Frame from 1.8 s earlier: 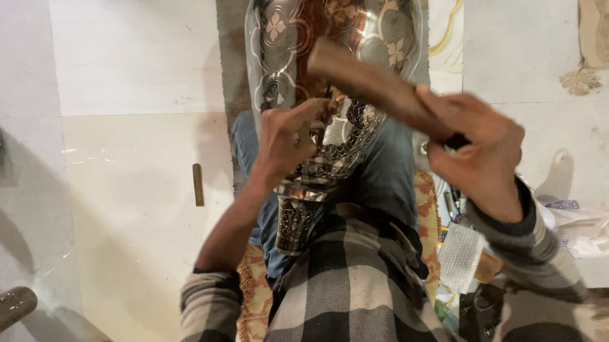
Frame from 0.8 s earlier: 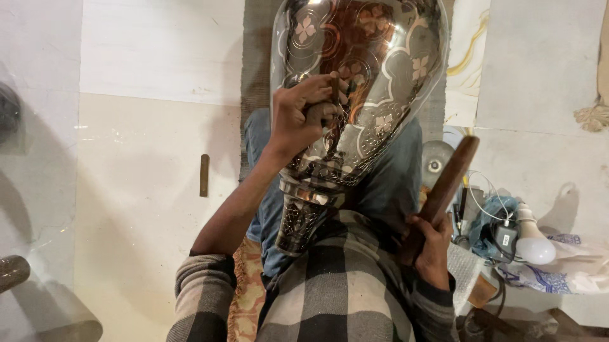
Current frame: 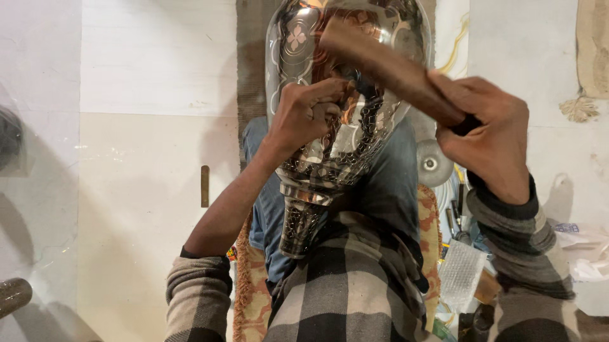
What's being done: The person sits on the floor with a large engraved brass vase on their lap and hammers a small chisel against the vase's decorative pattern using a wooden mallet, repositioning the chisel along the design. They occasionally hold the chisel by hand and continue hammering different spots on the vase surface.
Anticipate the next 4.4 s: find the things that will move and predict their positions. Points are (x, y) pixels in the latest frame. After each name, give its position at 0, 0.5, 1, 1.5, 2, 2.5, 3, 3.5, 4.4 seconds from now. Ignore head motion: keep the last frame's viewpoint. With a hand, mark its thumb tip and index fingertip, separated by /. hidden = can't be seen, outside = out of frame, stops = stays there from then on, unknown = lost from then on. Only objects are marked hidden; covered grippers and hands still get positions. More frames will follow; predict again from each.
wooden mallet stick: (398, 76) (371, 64) (443, 106) (424, 86) (348, 74) (319, 52) (375, 100) (427, 127) (396, 162)
small metal chisel: (346, 89) (334, 92) (352, 103) (346, 105) (320, 104) (312, 110) (332, 109) (352, 115) (346, 111)
left hand: (326, 109)/(345, 83) (316, 105)/(327, 86) (324, 111)/(356, 100) (328, 116)/(350, 103) (310, 118)/(320, 95) (300, 128)/(310, 102) (316, 119)/(333, 102) (319, 124)/(352, 117) (311, 116)/(341, 108)
right hand: (440, 126)/(436, 69) (427, 121)/(409, 63) (429, 159)/(447, 116) (428, 142)/(440, 88) (416, 114)/(371, 58) (393, 93)/(346, 32) (425, 136)/(409, 84) (419, 173)/(436, 132) (391, 205)/(408, 171)

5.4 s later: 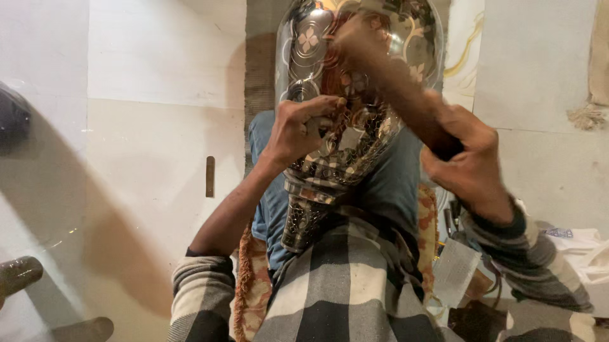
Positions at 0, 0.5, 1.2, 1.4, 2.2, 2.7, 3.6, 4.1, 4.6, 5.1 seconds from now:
wooden mallet stick: (400, 90) (368, 85) (347, 60) (372, 73) (403, 181) (397, 162) (391, 70) (360, 87) (289, 74) (345, 91)
small metal chisel: (341, 106) (316, 116) (326, 111) (333, 113) (360, 143) (342, 108) (336, 108) (313, 118) (301, 119) (316, 121)
left hand: (320, 123)/(337, 99) (305, 118)/(315, 101) (310, 122)/(316, 106) (313, 121)/(327, 105) (328, 138)/(361, 139) (316, 118)/(338, 101) (316, 120)/(333, 98) (308, 119)/(313, 111) (306, 125)/(298, 109) (309, 123)/(316, 121)
right hand: (423, 143)/(426, 94) (399, 104)/(345, 65) (399, 121)/(369, 57) (418, 134)/(395, 76) (409, 209)/(438, 182) (385, 203)/(400, 173) (418, 133)/(401, 77) (395, 110)/(338, 64) (343, 98)/(294, 60) (369, 101)/(313, 55)

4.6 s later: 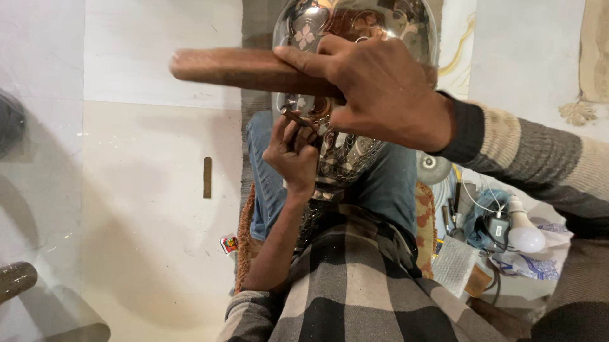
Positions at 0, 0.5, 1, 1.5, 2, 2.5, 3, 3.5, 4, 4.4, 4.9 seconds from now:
wooden mallet stick: (285, 72) (341, 89) (359, 84) (379, 146) (391, 161) (366, 110) (341, 59) (338, 85) (297, 64) (285, 74) (305, 82)
small metal chisel: (298, 119) (313, 121) (331, 119) (337, 133) (326, 106) (320, 108) (316, 104) (310, 114) (303, 112) (298, 114) (303, 123)
left hand: (303, 125)/(295, 109) (306, 123)/(312, 121) (312, 123)/(326, 113) (318, 139)/(349, 129) (316, 119)/(326, 104) (309, 111)/(317, 95) (305, 114)/(312, 96) (299, 118)/(310, 101) (300, 123)/(298, 103) (303, 129)/(298, 108) (305, 128)/(297, 116)
right hand: (339, 96)/(290, 59) (365, 99)/(308, 54) (411, 130)/(383, 77) (409, 185)/(419, 141) (388, 203)/(408, 168) (391, 153)/(394, 110) (396, 108)/(365, 44) (381, 105)/(321, 60) (350, 86)/(291, 47) (326, 99)/(292, 68) (333, 102)/(281, 67)

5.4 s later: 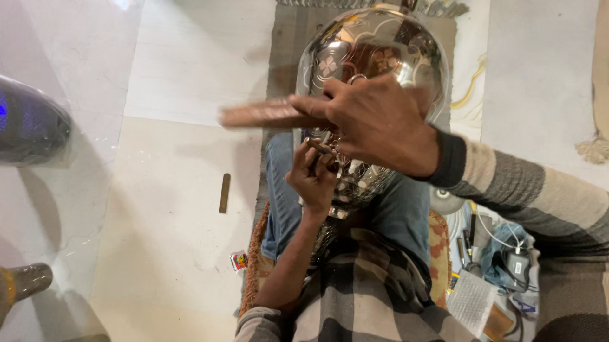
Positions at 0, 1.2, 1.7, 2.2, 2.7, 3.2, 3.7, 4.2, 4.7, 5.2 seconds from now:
wooden mallet stick: (319, 110) (365, 133) (406, 171) (385, 165) (339, 109) (312, 113) (332, 133) (340, 134) (314, 132) (354, 115)
small metal chisel: (321, 147) (348, 147) (365, 161) (319, 144) (326, 148) (320, 151) (321, 162) (321, 164) (324, 160) (340, 152)
left hand: (321, 150)/(317, 138) (331, 156)/(348, 143) (339, 169)/(363, 162) (321, 156)/(319, 137) (322, 150)/(327, 136) (320, 160)/(318, 141) (319, 161)/(313, 148) (320, 161)/(315, 154) (315, 170)/(320, 153) (325, 161)/(337, 148)
right hand: (335, 145)/(303, 98) (413, 166)/(400, 116) (421, 206)/(425, 172) (390, 206)/(403, 166) (388, 147)/(358, 94) (356, 138)/(309, 100) (334, 147)/(302, 124) (347, 147)/(312, 129) (343, 151)/(307, 119) (403, 156)/(374, 105)

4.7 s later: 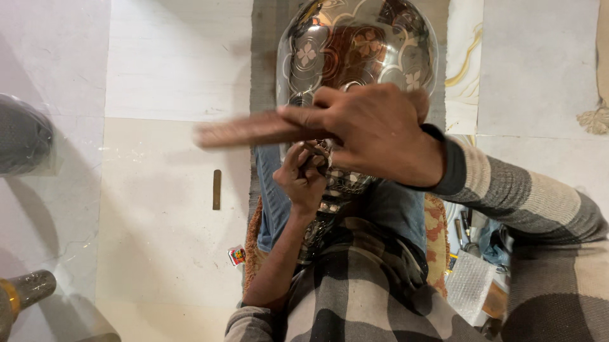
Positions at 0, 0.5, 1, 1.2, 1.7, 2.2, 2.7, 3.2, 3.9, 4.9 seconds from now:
wooden mallet stick: (300, 123) (339, 103) (372, 147) (365, 142) (388, 162) (333, 112) (318, 117) (314, 121) (356, 127) (358, 136)
small metal chisel: (315, 149) (330, 141) (337, 146) (340, 149) (309, 139) (313, 143) (318, 148) (317, 151) (321, 165) (320, 158)
left hand: (306, 160)/(309, 143) (316, 150)/(327, 137) (324, 161)/(341, 140) (325, 159)/(349, 143) (315, 148)/(312, 130) (308, 153)/(310, 133) (315, 149)/(311, 136) (319, 153)/(315, 144) (315, 162)/(318, 148) (314, 150)/(325, 146)
right hand: (331, 142)/(290, 111) (394, 143)/(359, 92) (409, 170)/(380, 127) (396, 180)/(394, 135) (389, 203)/(403, 163) (382, 145)/(356, 95) (353, 133)/(306, 109) (360, 142)/(313, 105) (369, 148)/(321, 125) (400, 153)/(355, 116)

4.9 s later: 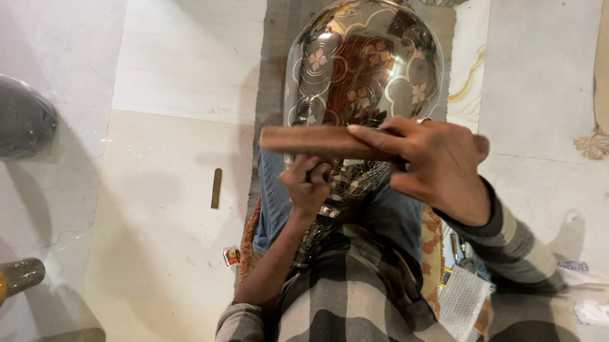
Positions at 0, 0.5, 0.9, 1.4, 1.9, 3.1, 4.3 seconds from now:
wooden mallet stick: (362, 143) (404, 206) (400, 207) (396, 201) (390, 203) (431, 232) (359, 105)
small metal chisel: (322, 163) (315, 155) (345, 199) (275, 144) (278, 178) (265, 152) (314, 124)
left hand: (316, 155)/(327, 152) (321, 162)/(321, 147) (333, 195)/(345, 211) (272, 141)/(282, 143) (288, 182)/(283, 180) (259, 142)/(274, 135) (323, 133)/(319, 111)
right hand: (401, 163)/(360, 124) (390, 219)/(392, 205) (395, 214)/(385, 210) (380, 216)/(380, 206) (374, 209)/(365, 207) (444, 252)/(344, 225) (384, 162)/(385, 111)

